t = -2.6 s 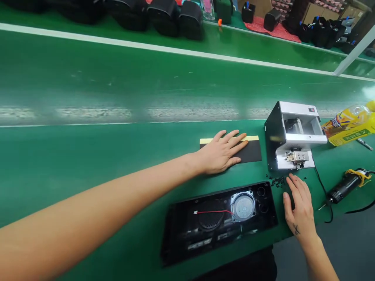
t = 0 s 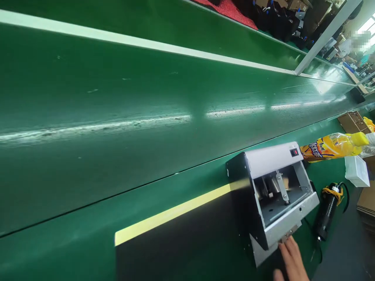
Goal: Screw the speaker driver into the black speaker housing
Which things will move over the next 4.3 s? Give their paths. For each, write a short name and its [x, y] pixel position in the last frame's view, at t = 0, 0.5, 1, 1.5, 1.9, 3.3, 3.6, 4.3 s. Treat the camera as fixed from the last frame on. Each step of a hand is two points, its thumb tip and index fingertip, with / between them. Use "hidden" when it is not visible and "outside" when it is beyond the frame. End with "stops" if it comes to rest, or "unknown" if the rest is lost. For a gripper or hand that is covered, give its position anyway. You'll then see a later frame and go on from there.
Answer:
pile of small black screws: hidden hidden [267, 259] [270, 268] [272, 274] hidden hidden outside
right hand: [275, 267]/[278, 243] [274, 264]/[281, 241] [268, 274]/[268, 238] outside/[269, 266] [272, 273]/[261, 241] outside outside outside

